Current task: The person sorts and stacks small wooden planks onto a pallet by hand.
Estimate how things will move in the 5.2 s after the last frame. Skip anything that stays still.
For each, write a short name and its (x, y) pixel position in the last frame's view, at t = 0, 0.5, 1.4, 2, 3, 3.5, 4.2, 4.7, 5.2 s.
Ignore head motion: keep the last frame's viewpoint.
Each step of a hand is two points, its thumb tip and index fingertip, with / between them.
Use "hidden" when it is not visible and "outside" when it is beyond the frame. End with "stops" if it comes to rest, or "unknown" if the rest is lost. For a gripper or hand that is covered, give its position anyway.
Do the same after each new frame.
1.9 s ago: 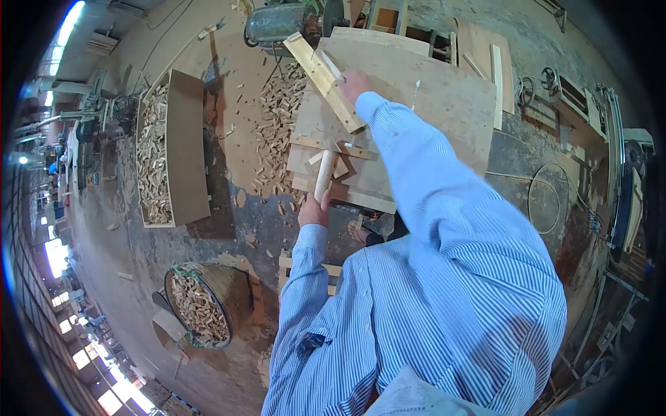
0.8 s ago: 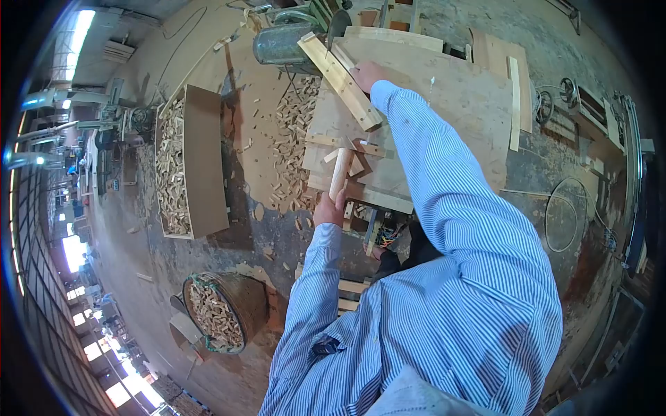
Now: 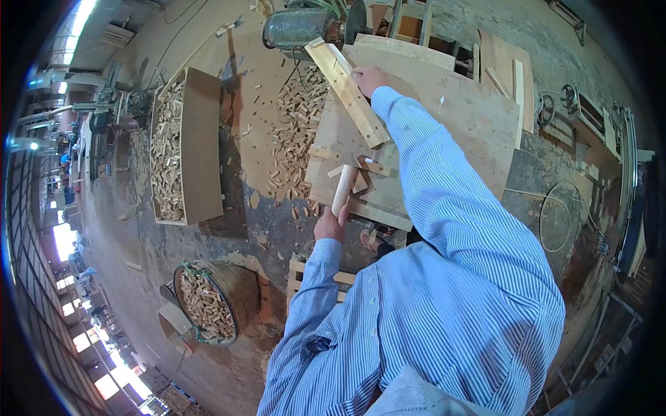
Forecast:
short pale wood piece: (341, 59) (346, 42) (350, 65) (339, 52) (355, 74) (303, 235) (350, 286) (186, 268) hidden
long curved wooden handle: (342, 192) (349, 168) (343, 187) (344, 187) (343, 178) (320, 210) (309, 246) (316, 246) (323, 240)
left hand: (346, 207)/(332, 215) (352, 183)/(338, 193) (347, 202)/(335, 209) (347, 203)/(335, 210) (350, 192)/(337, 199) (297, 234)/(304, 228) (341, 281)/(349, 281) (182, 274)/(185, 264) (420, 338)/(420, 342)
right hand: (353, 74)/(351, 73) (357, 54)/(354, 53) (358, 74)/(362, 75) (344, 60)/(347, 62) (356, 82)/(362, 81) (309, 241)/(307, 231) (290, 249)/(290, 236) (294, 251)/(296, 239) (295, 251)/(299, 238)

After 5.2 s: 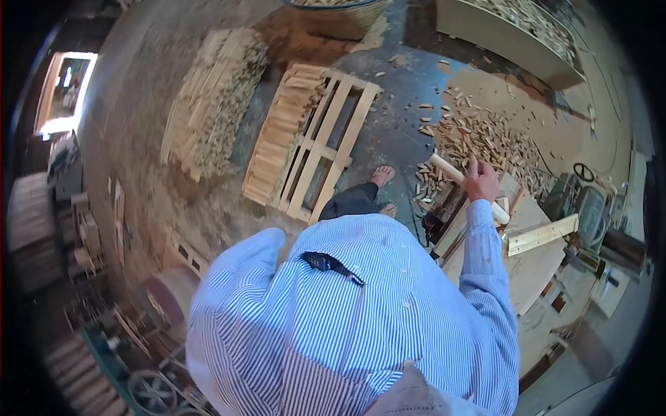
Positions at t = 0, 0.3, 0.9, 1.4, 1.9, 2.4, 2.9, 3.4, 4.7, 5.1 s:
long curved wooden handle: (470, 187) (468, 184) (466, 176) (469, 183) (453, 191) hidden hidden hidden hidden hidden
left hand: (293, 237)/(283, 234) (309, 241)/(306, 239) (288, 257)/(287, 261) (279, 261)/(278, 262) (242, 248)/(243, 251) (234, 214)/(242, 220) (246, 197)/(254, 204) (247, 193)/(257, 197) (253, 190)/(260, 191) unknown
right hand: (473, 158)/(477, 163) (468, 158)/(472, 164) (467, 157)/(475, 163) (467, 156)/(475, 163) (433, 155)/(440, 150) (266, 209)/(281, 199) (266, 188)/(280, 183) stops

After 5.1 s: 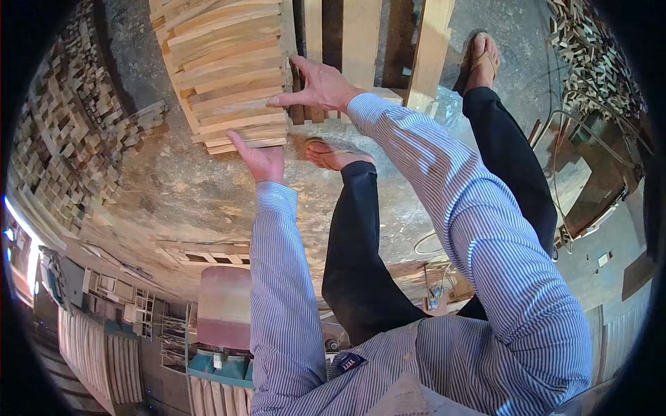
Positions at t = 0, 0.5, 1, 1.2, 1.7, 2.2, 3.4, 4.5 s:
large bundle of wooden slats: (239, 116) (239, 117) (252, 111) (253, 108) (254, 106) (246, 110) (244, 110) (238, 118)
right hand: (277, 107)/(294, 58) (280, 110)/(295, 64) (289, 108)/(298, 61) (290, 105)/(297, 60) (303, 101)/(294, 59) (297, 86)/(291, 59) (287, 85)/(292, 62) (271, 97)/(287, 77)

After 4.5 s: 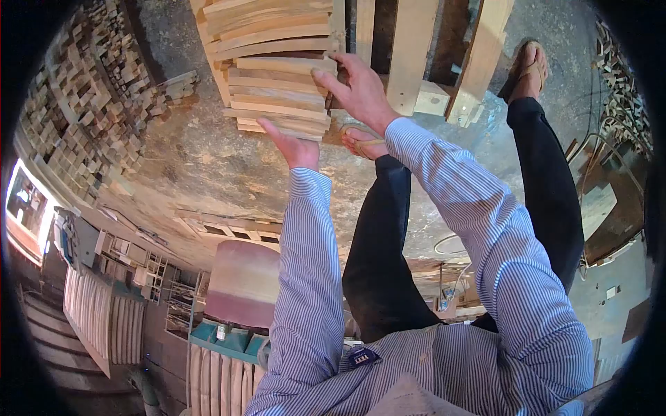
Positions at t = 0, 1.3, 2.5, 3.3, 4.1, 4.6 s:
large bundle of wooden slats: (279, 96) (283, 109) (392, 268) hidden hidden hidden
left hand: (258, 123)/(276, 101) (258, 140)/(278, 112) (325, 300)/(349, 226) unknown
right hand: (317, 77)/(335, 58) (300, 109)/(327, 77) (472, 358)/(496, 257) unknown

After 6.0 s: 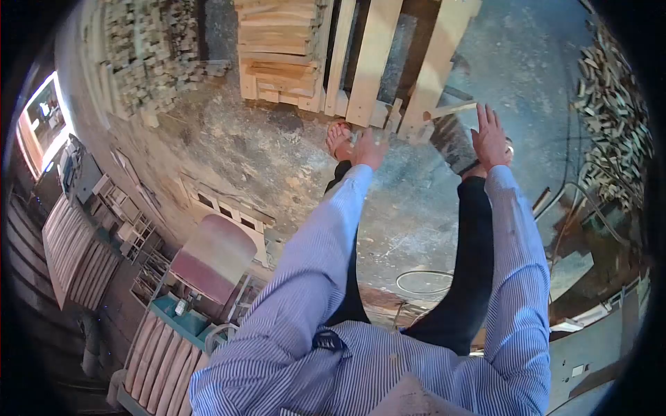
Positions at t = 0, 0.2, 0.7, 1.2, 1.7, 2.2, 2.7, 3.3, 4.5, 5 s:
single wooden slat: (392, 118) (388, 112) (377, 127) (237, 160) (238, 157) (238, 148) (234, 130) (246, 102) (251, 96) hidden
single wooden slat: (454, 108) (454, 108) (441, 116) (311, 149) (314, 147) (315, 142) (302, 119) (294, 89) (291, 88) hidden
left hand: (390, 146)/(374, 135) (391, 136)/(372, 126) (396, 142)/(391, 143) (306, 155)/(310, 152) (303, 151)/(308, 149) (301, 144)/(311, 144) (295, 123)/(299, 120) (277, 100)/(284, 99) (277, 80)/(285, 77) (281, 80)/(287, 75)
right hand: (474, 129)/(480, 104) (463, 119)/(464, 99) (449, 133)/(450, 126) (324, 164)/(320, 154) (307, 73)/(313, 64) (306, 68)/(316, 67) (294, 115)/(306, 99) (309, 73)/(314, 64) (306, 78)/(311, 73) (296, 89)/(292, 74)

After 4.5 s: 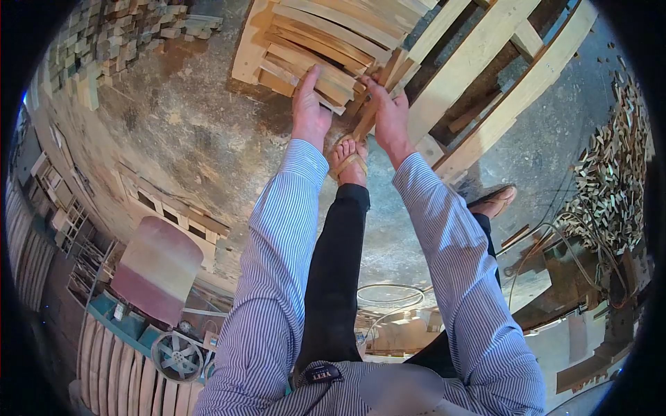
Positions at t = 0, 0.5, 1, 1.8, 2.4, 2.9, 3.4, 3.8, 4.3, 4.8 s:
small bundle of wooden slats: (312, 73) (314, 70) (308, 72) (322, 188) outside hidden hidden hidden (575, 407) (576, 396)
left hand: (315, 67)/(318, 64) (319, 68)/(321, 62) (308, 77)/(312, 71) (320, 218)/(323, 199) outside unknown
right hand: (373, 82)/(374, 75) (359, 95)/(362, 71) (350, 91)/(355, 64) (362, 225)/(364, 193) outside unknown

